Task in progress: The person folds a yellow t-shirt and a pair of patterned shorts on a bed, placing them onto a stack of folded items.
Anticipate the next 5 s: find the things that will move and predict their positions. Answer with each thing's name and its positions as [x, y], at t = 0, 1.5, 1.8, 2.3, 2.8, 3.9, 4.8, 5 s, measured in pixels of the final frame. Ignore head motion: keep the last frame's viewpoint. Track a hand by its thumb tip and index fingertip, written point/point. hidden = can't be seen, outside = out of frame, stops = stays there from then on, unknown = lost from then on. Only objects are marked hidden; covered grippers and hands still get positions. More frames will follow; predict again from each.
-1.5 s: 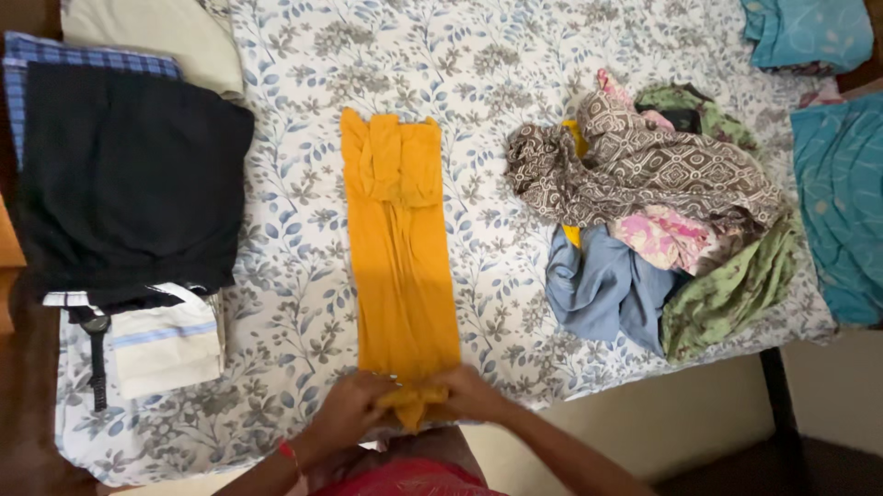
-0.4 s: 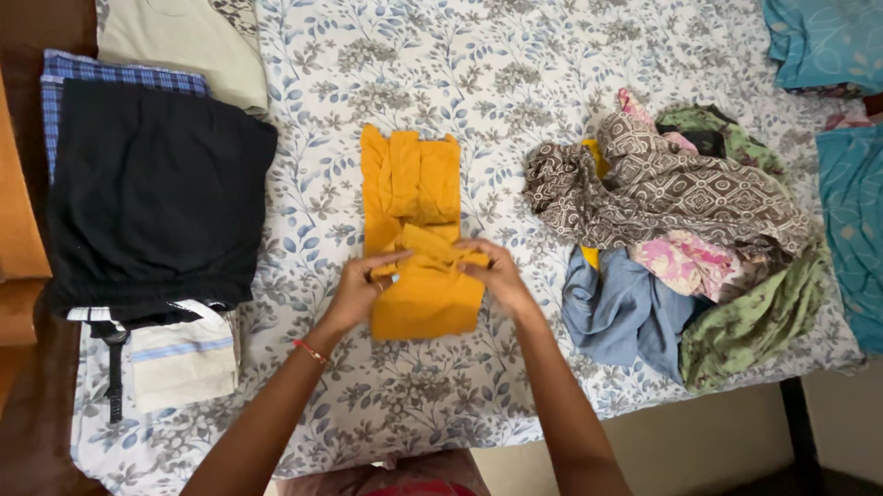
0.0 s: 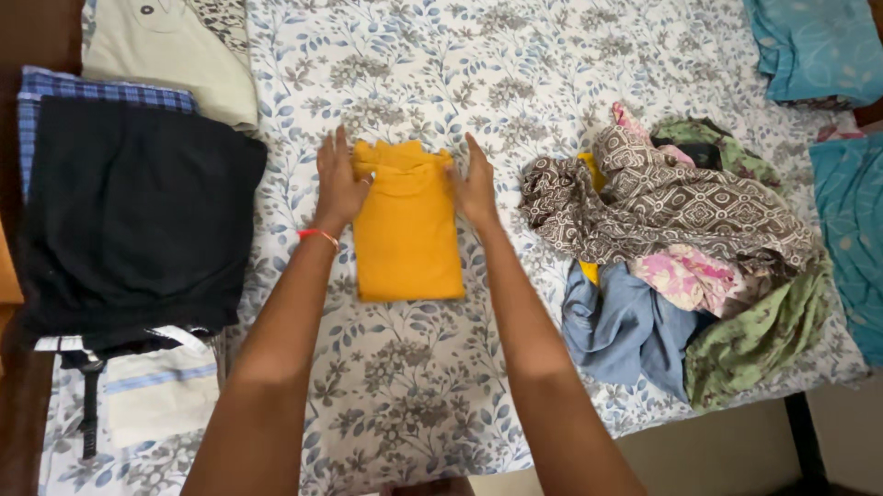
mustard yellow t-shirt: [407, 225] [384, 185] [269, 39] [187, 41] [166, 6] [175, 34] [208, 79] [208, 79]
left hand: [366, 176]/[346, 130] [337, 220]/[321, 188] [328, 222]/[319, 189] [326, 222]/[315, 187] [326, 219]/[314, 185] [325, 219]/[314, 184] [341, 235]/[329, 199] [339, 242]/[326, 207]
right hand: [449, 161]/[468, 131] [405, 162]/[390, 152] [293, 6]/outside [227, 74]/[225, 40] [191, 102]/[129, 70] [152, 72]/[124, 58] [375, 238]/[371, 206] [450, 286]/[456, 256]

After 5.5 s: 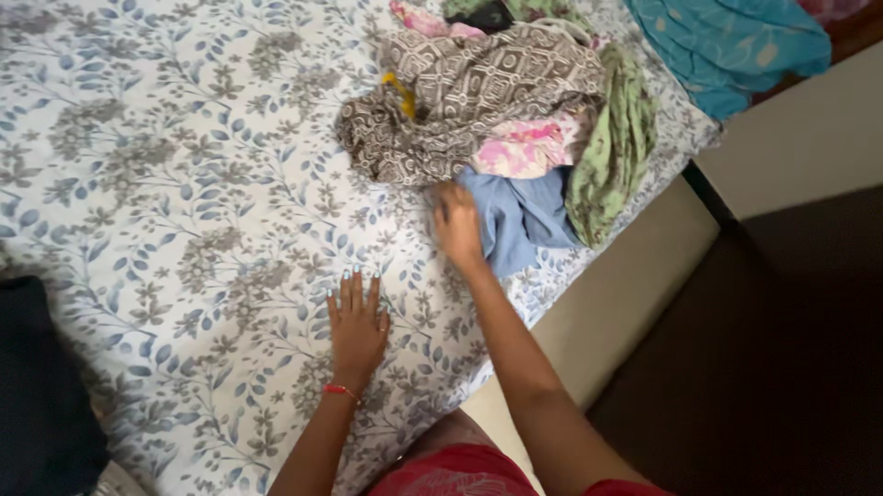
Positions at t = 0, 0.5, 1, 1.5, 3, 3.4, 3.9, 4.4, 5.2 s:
white shorts with red print: hidden [589, 111] [589, 111] [562, 77] outside [191, 467] outside outside outside
brown patterned garment: [462, 99] [462, 95] [355, 198] [347, 225] [320, 219] [360, 196] [474, 85] [491, 122] [491, 122]
pink floral garment: [524, 147] [550, 142] [432, 135] [410, 151] [391, 145] [418, 134] [563, 75] [579, 84] [579, 84]
left hand: [382, 312]/[369, 278] [389, 315]/[381, 278] [375, 263]/[333, 231] [358, 253]/[341, 233] [226, 335]/[221, 302] [270, 369]/[249, 339] [228, 361]/[170, 335] [244, 364]/[193, 349] [94, 378]/[73, 368]
right hand: [441, 209]/[436, 194] [498, 130]/[501, 93] [409, 239]/[392, 229] [562, 98]/[563, 98] [326, 268]/[323, 241] [408, 179]/[383, 151] [535, 134]/[544, 101] [216, 373]/[182, 340] [300, 191]/[318, 179]

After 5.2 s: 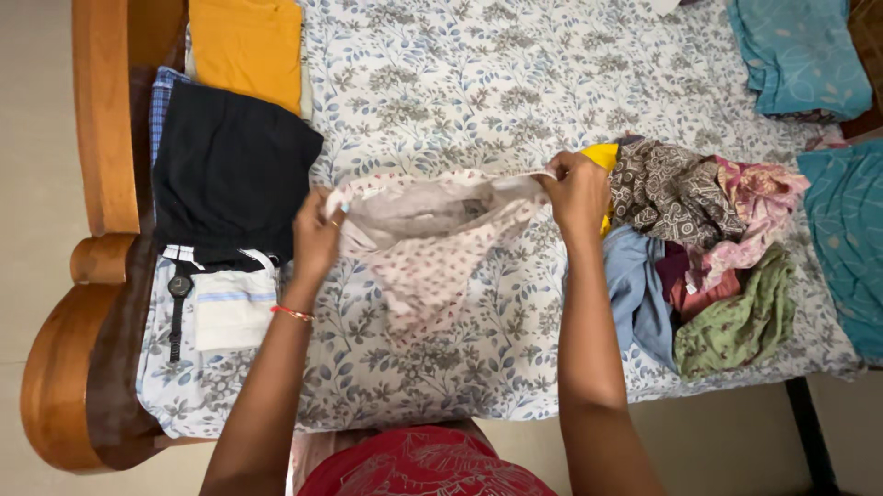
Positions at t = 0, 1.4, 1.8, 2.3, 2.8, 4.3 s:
white shorts with red print: [435, 241] [430, 235] [437, 232] [461, 220] [439, 234] [449, 279]
left hand: [347, 211]/[344, 197] [325, 186]/[328, 174] [350, 200]/[365, 182] [334, 169]/[311, 167] [385, 166]/[388, 157] [447, 219]/[447, 209]
right hand: [539, 170]/[553, 169] [576, 209]/[568, 196] [596, 216]/[596, 197] [635, 204]/[644, 202] [521, 200]/[539, 185] [461, 233]/[451, 218]

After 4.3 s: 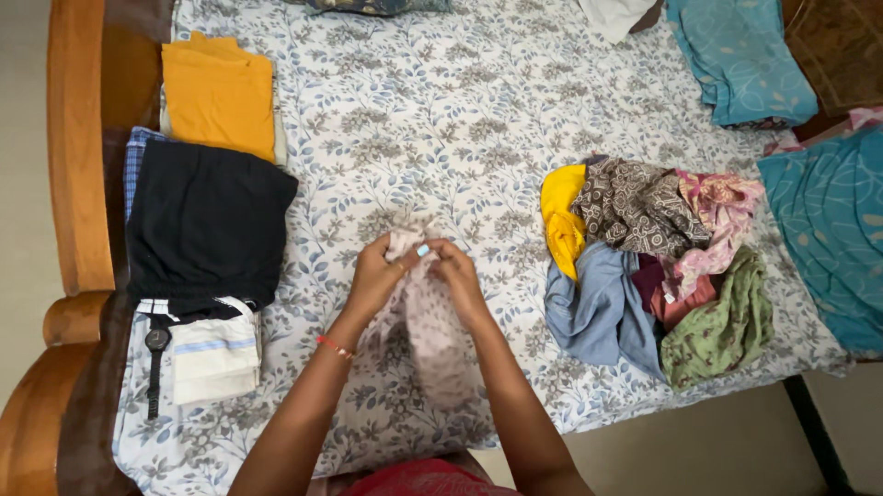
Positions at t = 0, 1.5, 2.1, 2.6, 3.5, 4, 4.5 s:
white shorts with red print: [425, 310] [420, 292] [414, 272] [404, 297] [401, 290] [369, 293] [383, 287]
left hand: [416, 252]/[416, 241] [354, 314]/[343, 306] [339, 291]/[327, 278] [408, 305]/[406, 277] [427, 303]/[425, 280] [349, 285]/[362, 283] [364, 275]/[357, 265]
right hand: [433, 263]/[422, 250] [481, 282]/[500, 283] [483, 283]/[493, 270] [422, 301]/[423, 275] [457, 292]/[450, 291] [394, 291]/[389, 277] [354, 322]/[356, 295]

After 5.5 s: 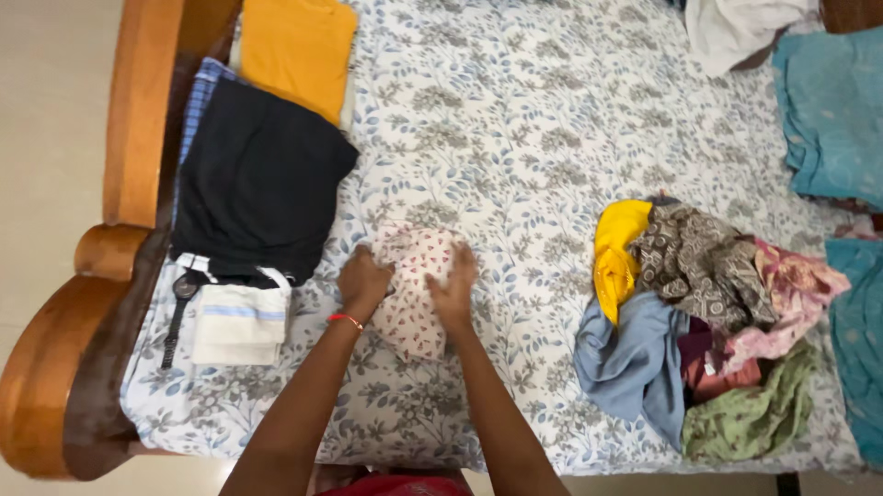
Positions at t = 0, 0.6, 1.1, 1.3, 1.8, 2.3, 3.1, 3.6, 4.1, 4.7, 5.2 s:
white shorts with red print: [413, 287] [418, 249] [264, 157] [277, 170] [255, 164] [272, 229] stops
brown patterned garment: [701, 266] [701, 266] [701, 266] [701, 266] [701, 266] [701, 266] [694, 252] [655, 159] [745, 277] stops
pink floral garment: [789, 296] [789, 296] [789, 296] [789, 296] [789, 296] [789, 296] [785, 284] [630, 218] [637, 221] stops
maroon and coral hoodie: [715, 369] [715, 369] [715, 369] [715, 369] [715, 369] [715, 369] [715, 369] [715, 369] [733, 319] [690, 315] [580, 377]
left hand: [394, 266]/[370, 256] [393, 263]/[366, 198] [223, 148]/[201, 118] [218, 146]/[184, 114] [281, 145]/[261, 101] [432, 242]/[434, 212] [504, 353]/[511, 321] [503, 353]/[511, 321] [505, 352]/[512, 320] [507, 353]/[512, 318] [516, 342]/[516, 317]
right hand: [426, 274]/[451, 243] [427, 266]/[436, 225] [293, 193]/[310, 159] [296, 213]/[316, 178] [289, 222]/[306, 164] [435, 284]/[442, 266] [728, 313]/[774, 317] [637, 254]/[661, 233] [719, 331]/[719, 326] [574, 330]/[577, 317] [461, 432]/[439, 415]

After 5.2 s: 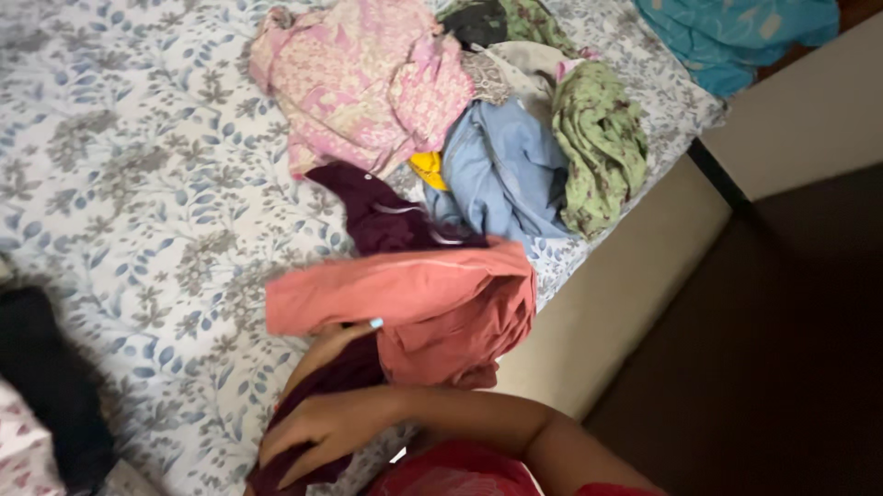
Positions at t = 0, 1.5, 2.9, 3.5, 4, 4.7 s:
maroon and coral hoodie: [400, 296] [389, 144] [344, 117] stops
beige speckled garment: [524, 69] [524, 69] [420, 192] [393, 201] [374, 193] [374, 193]
green floral garment: [600, 145] [600, 145] [600, 145] [567, 146] [501, 145] [498, 144]
white cloth with blue stripe: hidden hidden hidden [576, 93] [456, 211] [315, 240]
white cloth with pink border: [568, 66] [568, 66] [568, 66] [617, 31] [433, 73] [433, 73]
left hand: [347, 291]/[336, 263] [359, 274]/[343, 233] [338, 256]/[334, 236] [273, 226]/[259, 212] [426, 202]/[423, 179] [301, 257]/[260, 223]
right hand: [284, 487]/[266, 478] [490, 98]/[481, 86] [450, 145]/[480, 111] [598, 143]/[583, 133] [485, 195]/[475, 193] [476, 191]/[468, 176]

